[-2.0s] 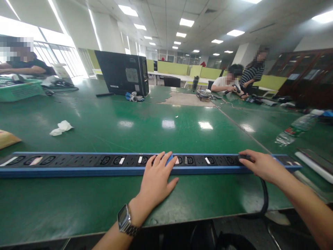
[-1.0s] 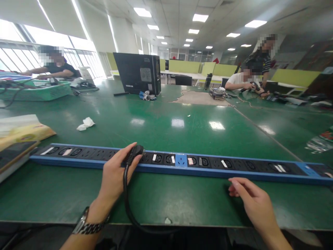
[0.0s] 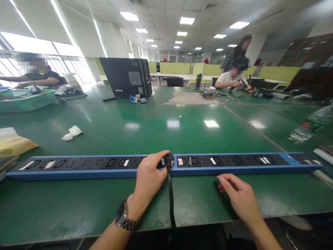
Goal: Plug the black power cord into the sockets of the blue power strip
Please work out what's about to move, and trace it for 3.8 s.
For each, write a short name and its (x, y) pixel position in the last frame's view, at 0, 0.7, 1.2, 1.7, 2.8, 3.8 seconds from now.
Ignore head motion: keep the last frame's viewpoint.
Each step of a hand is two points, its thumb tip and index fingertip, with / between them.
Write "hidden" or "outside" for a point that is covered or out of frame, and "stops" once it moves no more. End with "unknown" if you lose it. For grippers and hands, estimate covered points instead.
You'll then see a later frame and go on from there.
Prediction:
black power cord with plug: (169, 159) (165, 158) (164, 156) (172, 162) (205, 157) (254, 158)
left hand: (170, 163)/(170, 153) (168, 159)/(167, 155) (167, 158)/(168, 153) (170, 164)/(173, 155) (173, 174)/(174, 162) (176, 176)/(177, 160)
right hand: (220, 178)/(217, 182) (219, 178)/(217, 182) (219, 178)/(217, 182) (220, 177)/(217, 181) (202, 157)/(207, 162) (246, 150)/(253, 153)

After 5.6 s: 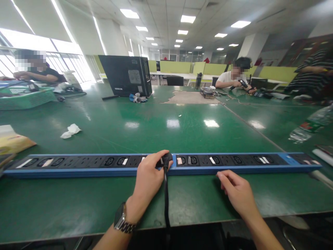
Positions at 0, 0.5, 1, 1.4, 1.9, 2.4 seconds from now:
black power cord with plug: (167, 159) (170, 159) (171, 161) (205, 178) (209, 157) (207, 153)
left hand: (171, 162)/(169, 153) (171, 162)/(170, 153) (171, 162)/(171, 154) (198, 182)/(204, 164) (172, 181)/(173, 159) (170, 182)/(172, 159)
right hand: (219, 174)/(217, 181) (218, 174)/(218, 182) (219, 175)/(218, 181) (204, 180)/(202, 171) (207, 157)/(206, 155) (207, 152)/(209, 158)

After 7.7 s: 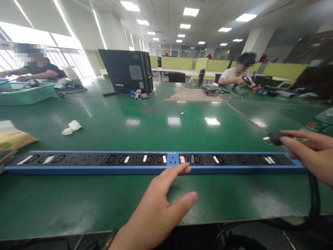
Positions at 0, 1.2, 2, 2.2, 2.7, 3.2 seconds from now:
black power cord with plug: hidden (131, 158) (168, 158) (171, 157) (178, 159) (212, 159)
left hand: (191, 194)/(190, 164) (135, 162)/(135, 153) (171, 161)/(172, 154) (172, 160)/(174, 152) (177, 165)/(182, 154) (190, 169)/(183, 151)

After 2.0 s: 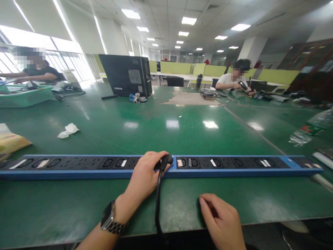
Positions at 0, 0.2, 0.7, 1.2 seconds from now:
black power cord with plug: (165, 161) (168, 160) (175, 163) (209, 162)
left hand: (169, 165)/(169, 157) (169, 164)/(171, 156) (174, 168)/(179, 158) (188, 173)/(181, 154)
right hand: (203, 201)/(199, 203) (203, 202)/(199, 203) (207, 196)/(202, 193) (207, 157)/(205, 163)

